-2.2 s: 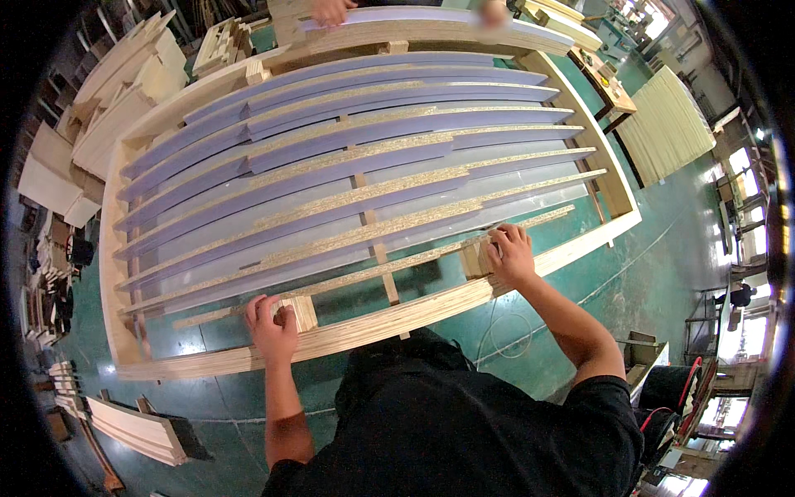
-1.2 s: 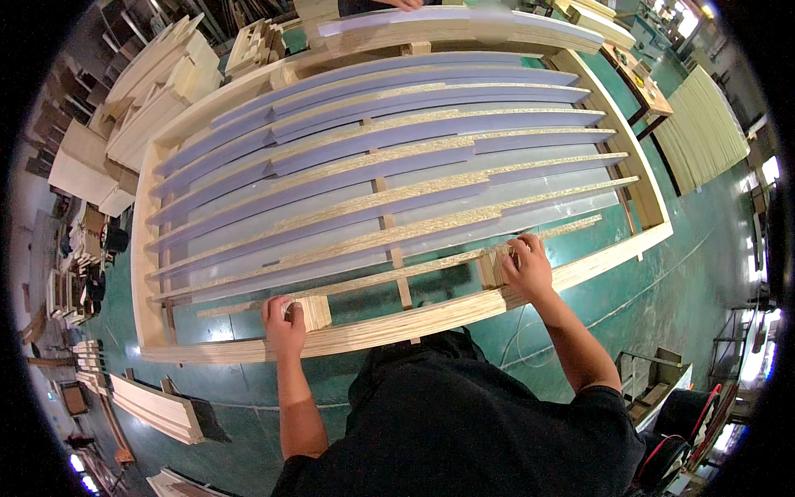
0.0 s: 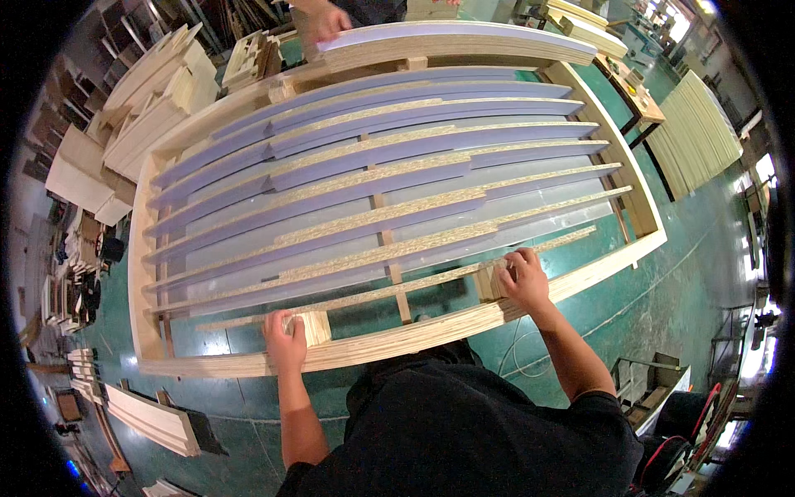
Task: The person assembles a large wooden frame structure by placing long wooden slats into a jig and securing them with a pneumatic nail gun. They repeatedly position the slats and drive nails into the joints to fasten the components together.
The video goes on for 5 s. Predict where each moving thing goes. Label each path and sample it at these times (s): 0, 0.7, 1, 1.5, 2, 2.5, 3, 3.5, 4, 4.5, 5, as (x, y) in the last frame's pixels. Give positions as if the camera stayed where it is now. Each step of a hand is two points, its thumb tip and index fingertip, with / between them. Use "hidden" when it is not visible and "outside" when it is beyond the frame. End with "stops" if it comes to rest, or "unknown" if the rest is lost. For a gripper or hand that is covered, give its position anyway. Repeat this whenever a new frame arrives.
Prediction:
long lavender-faced chipboard slat: hidden hidden (373, 32) (373, 32) (373, 32) (401, 251) (408, 244) (396, 248) (407, 247) stops
left hand: (299, 320)/(289, 315) (298, 320)/(289, 315) (298, 320)/(289, 315) (297, 319)/(288, 315) (329, 283)/(317, 265) (376, 268)/(372, 241) (376, 252)/(374, 243) (336, 275)/(331, 248) (357, 272)/(351, 247) (350, 262)/(351, 247) (344, 266)/(348, 251)
right hand: (503, 270)/(509, 259) (502, 270)/(509, 259) (502, 271)/(509, 261) (503, 272)/(509, 258) (506, 223)/(511, 183) (511, 230)/(507, 212) (515, 231)/(514, 213) (504, 237)/(507, 209) (532, 225)/(528, 195) (528, 223)/(540, 210) (524, 225)/(543, 206)

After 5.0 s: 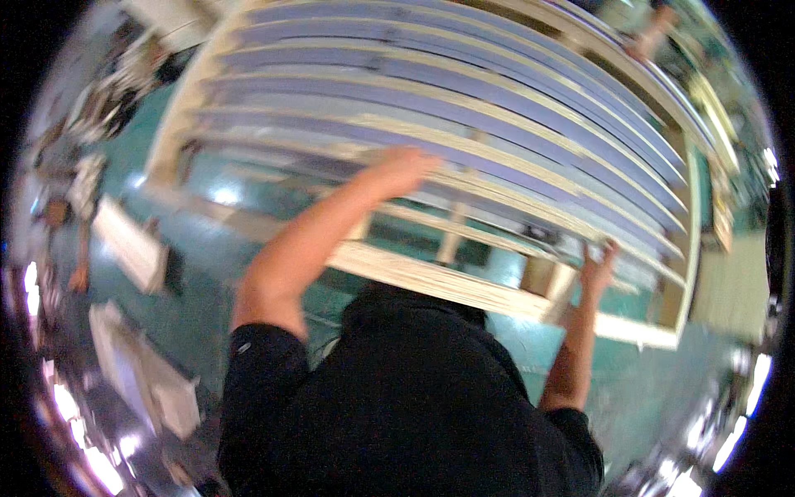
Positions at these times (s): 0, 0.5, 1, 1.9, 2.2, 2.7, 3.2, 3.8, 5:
long lavender-faced chipboard slat: hidden hidden (573, 134) (547, 243) (479, 275) (460, 229) (459, 219) (461, 216) (441, 208)
left hand: (418, 177)/(430, 165) (428, 175)/(439, 165) (423, 179)/(433, 167) (468, 266)/(486, 238) (420, 257)/(438, 243) (355, 208)/(361, 194) (373, 206)/(369, 192) (377, 204)/(372, 193) (356, 192)/(351, 179)
right hand: (587, 244)/(612, 239) (584, 241)/(601, 236) (570, 240)/(585, 233) (578, 290)/(580, 244) (517, 294)/(515, 264) (559, 263)/(566, 254) (547, 259)/(551, 252) (547, 254)/(551, 245) (529, 260)/(549, 240)

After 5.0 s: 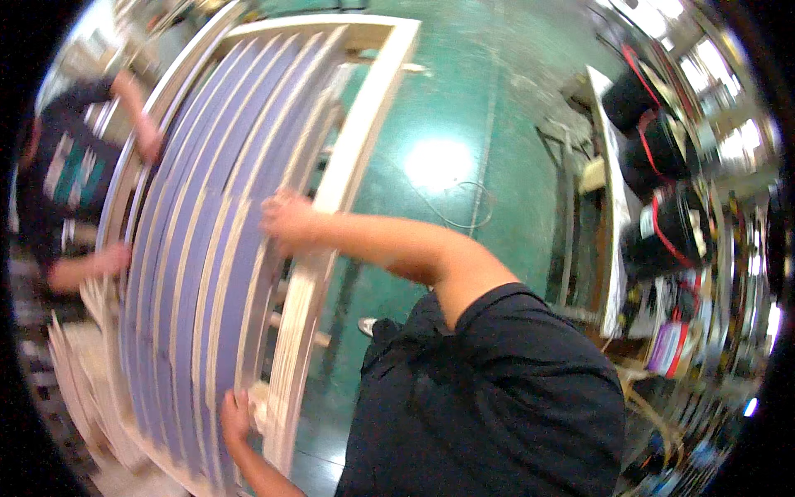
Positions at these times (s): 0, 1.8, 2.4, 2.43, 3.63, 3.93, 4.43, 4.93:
yellow pneumatic nail gun: hidden (562, 320) (318, 322) (303, 335) (232, 395) stops
left hand: (242, 392)/(237, 391) (412, 327)/(406, 326) (249, 417)/(226, 406) (250, 416)/(227, 404) (253, 416)/(243, 393) stops
right hand: (285, 247)/(267, 225) (561, 322)/(564, 323) (344, 344)/(322, 324) (327, 355)/(304, 335) (245, 405)/(227, 388) stops

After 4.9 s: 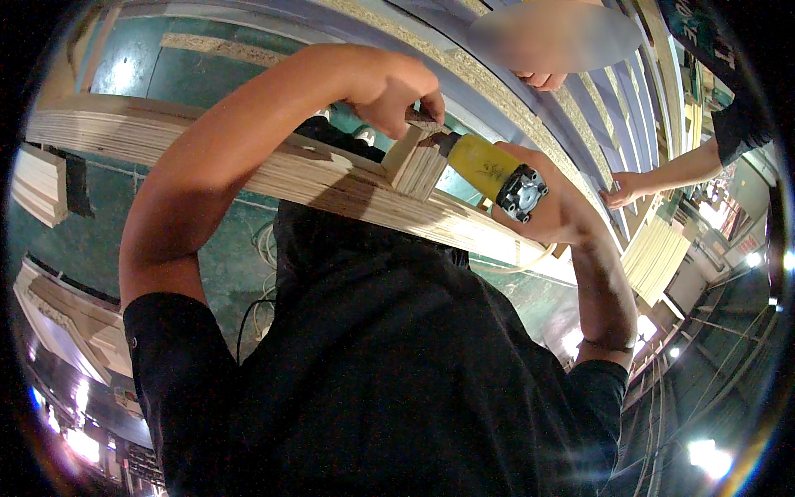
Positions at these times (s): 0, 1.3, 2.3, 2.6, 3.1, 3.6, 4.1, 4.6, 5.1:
yellow pneumatic nail gun: (493, 173) (583, 278) (587, 253) (586, 252) (586, 254) (585, 257) (575, 292) (540, 279) (367, 228)
left hand: (389, 129)/(431, 123) (554, 234)/(558, 209) (554, 239)/(561, 222) (553, 241)/(561, 221) (552, 242)/(561, 220) (555, 246)/(564, 220) (553, 242)/(560, 218) (506, 188)/(501, 168) (245, 178)/(245, 172)
right hand: (492, 218)/(491, 148) (584, 292)/(584, 272) (589, 267)/(585, 247) (588, 268)/(585, 243) (589, 269)/(586, 251) (587, 273)/(585, 250) (571, 309)/(569, 292) (528, 297)/(529, 284) (364, 265)/(355, 232)

